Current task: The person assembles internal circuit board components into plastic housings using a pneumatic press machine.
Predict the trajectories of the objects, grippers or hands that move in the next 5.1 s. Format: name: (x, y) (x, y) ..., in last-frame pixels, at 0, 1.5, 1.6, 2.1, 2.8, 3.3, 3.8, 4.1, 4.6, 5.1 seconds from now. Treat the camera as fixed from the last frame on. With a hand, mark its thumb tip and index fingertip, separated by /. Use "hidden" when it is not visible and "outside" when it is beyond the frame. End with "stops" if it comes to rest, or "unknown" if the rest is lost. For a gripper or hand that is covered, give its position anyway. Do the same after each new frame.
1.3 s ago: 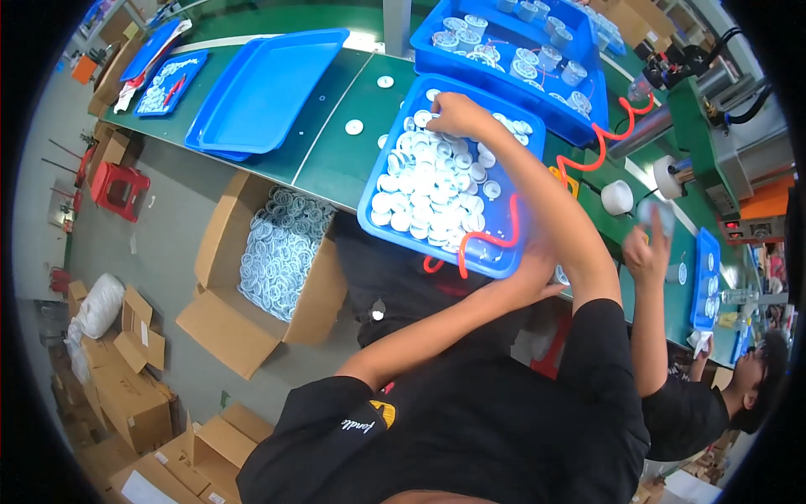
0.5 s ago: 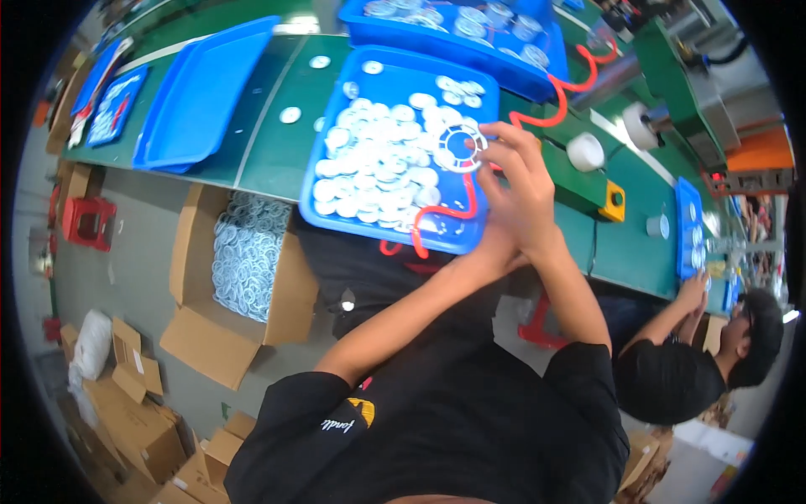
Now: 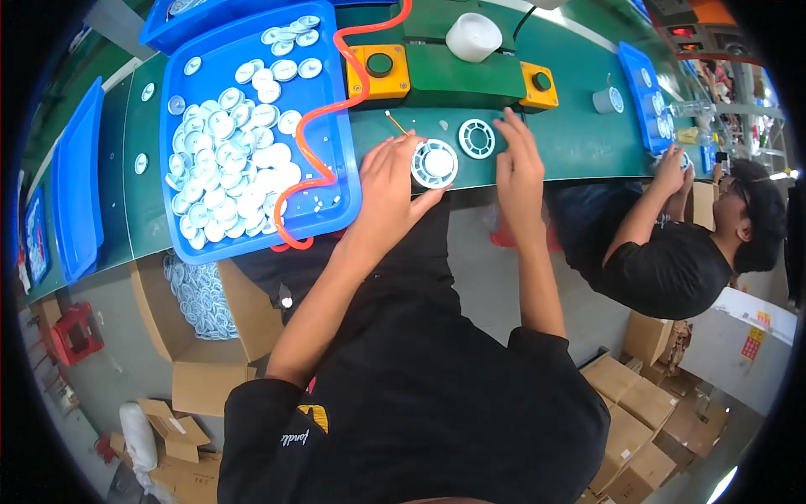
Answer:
round plastic housing with wire: (431, 166) (435, 166) (436, 166) (435, 164) (463, 39) (480, 17) (487, 24) stops
white spoked plastic ring: (476, 139) (437, 162) (437, 162) (437, 159) (465, 31) (485, 10) (495, 14) stops
round plastic housing with wire: (607, 101) (607, 101) (607, 101) (607, 101) (607, 101) (607, 101) (607, 101) (607, 101) (594, 123) (441, 143)
left hand: (441, 187)/(421, 139) (440, 185)/(424, 137) (442, 183)/(424, 134) (453, 183)/(428, 137) (493, 59)/(443, 3) (510, 33)/outside (481, 97)/(436, 37) (402, 124)/(377, 91) (472, 211)/(460, 152) (443, 161)/(434, 113)
right hand: (499, 151)/(493, 127) (428, 184)/(443, 141) (428, 182)/(443, 141) (455, 42)/(493, 19) (462, 56)/(490, 27) (500, 55)/(502, 35) (527, 94)/(542, 82) (521, 85)/(531, 78) (587, 122)/(606, 114) (454, 150)/(458, 112)

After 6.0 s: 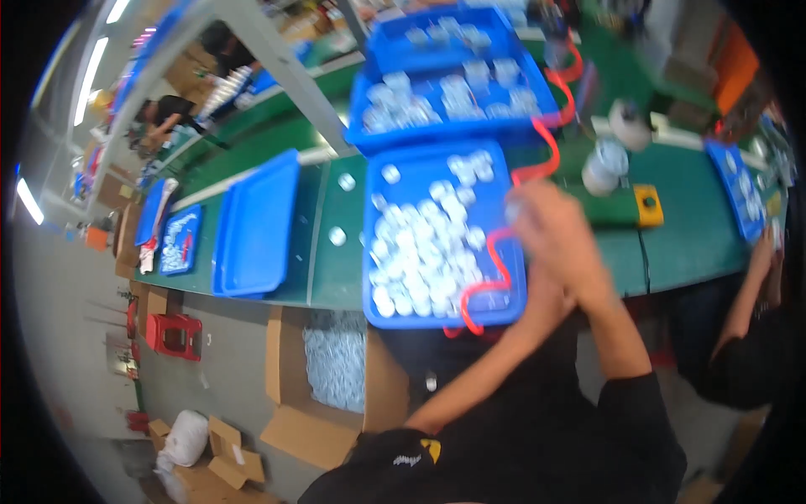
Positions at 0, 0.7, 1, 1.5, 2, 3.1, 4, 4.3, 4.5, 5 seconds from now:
white spoked plastic ring: hidden hidden hidden hidden hidden (415, 224) (605, 205) (615, 257) (614, 256) (582, 261)
right hand: (521, 215)/(515, 199) (583, 262)/(580, 251) (522, 227)/(515, 210) (463, 189)/(452, 178) (427, 218)/(420, 197) (434, 236)/(422, 221) (607, 231)/(610, 210) (607, 278)/(621, 253) (603, 268)/(631, 242) (576, 280)/(594, 239)

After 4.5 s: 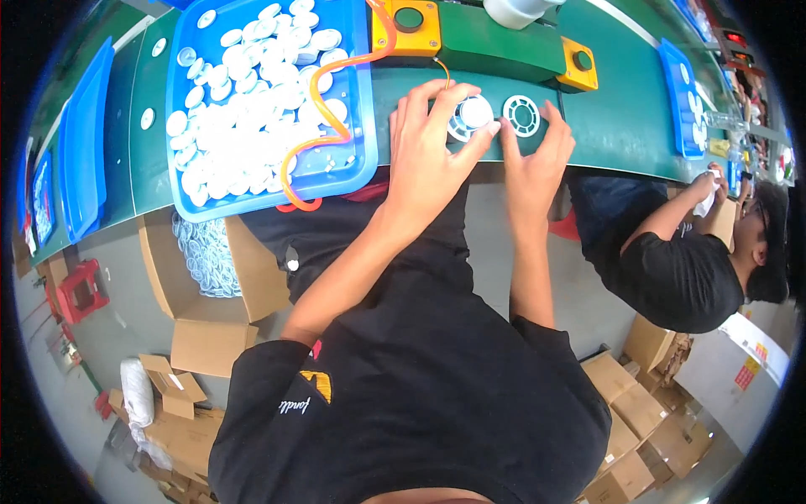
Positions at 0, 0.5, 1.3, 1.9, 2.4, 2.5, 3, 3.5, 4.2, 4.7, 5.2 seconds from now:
round plastic housing with wire: outside outside outside outside outside outside outside (638, 81) (625, 101) (637, 106) (637, 106)
white spoked plastic ring: outside outside outside outside outside outside outside (648, 80) (632, 100) (641, 105) (641, 105)
round plastic housing with wire: (467, 118) (464, 118) (464, 120) (467, 121) (468, 120) (469, 119) (467, 120) (488, 108) outside stops
small white plastic disc: (475, 112) (468, 112) (471, 114) (474, 115) (474, 115) (475, 115) (474, 115) (494, 103) hidden hidden hidden
white spoked plastic ring: (520, 116) (473, 113) (467, 115) (469, 116) (469, 115) (470, 115) (469, 117) (492, 105) outside stops
left hand: (488, 134)/(469, 87) (478, 144)/(451, 80) (470, 142)/(449, 87) (476, 145)/(451, 89) (495, 146)/(456, 90) (497, 147)/(459, 89) (493, 141)/(458, 92) (515, 134)/(479, 78) (561, 4)/outside (499, 86)/(453, 25) (468, 65)/(460, 42)
right hand: (502, 126)/(548, 105) (462, 138)/(496, 86) (463, 136)/(480, 89) (457, 140)/(485, 91) (457, 141)/(485, 93) (469, 136)/(488, 90) outside (619, 66)/(645, 78) (615, 86)/(655, 112) (572, 77)/(585, 64) (594, 63)/(597, 65)

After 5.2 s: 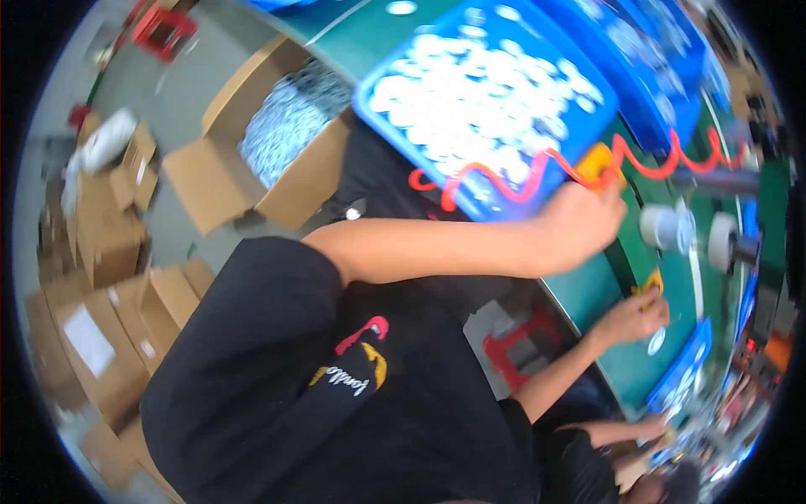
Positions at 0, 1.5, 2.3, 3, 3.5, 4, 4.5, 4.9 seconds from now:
bunch of white plastic rings: hidden hidden hidden (318, 147) (306, 140) (264, 122) (193, 140) (171, 96)
left hand: (593, 222)/(602, 205) (280, 160)/(266, 184) (267, 162)/(255, 180) (294, 137)/(295, 153) (287, 134)/(284, 148) (249, 125)/(252, 130) (181, 150)/(193, 140) (152, 95)/(163, 85)
right hand: (654, 287)/(654, 290) (319, 116)/(344, 99) (315, 125)/(338, 112) (308, 123)/(335, 133) (301, 128)/(325, 140) (262, 111)/(271, 115) (186, 125)/(201, 121) (174, 75)/(183, 72)

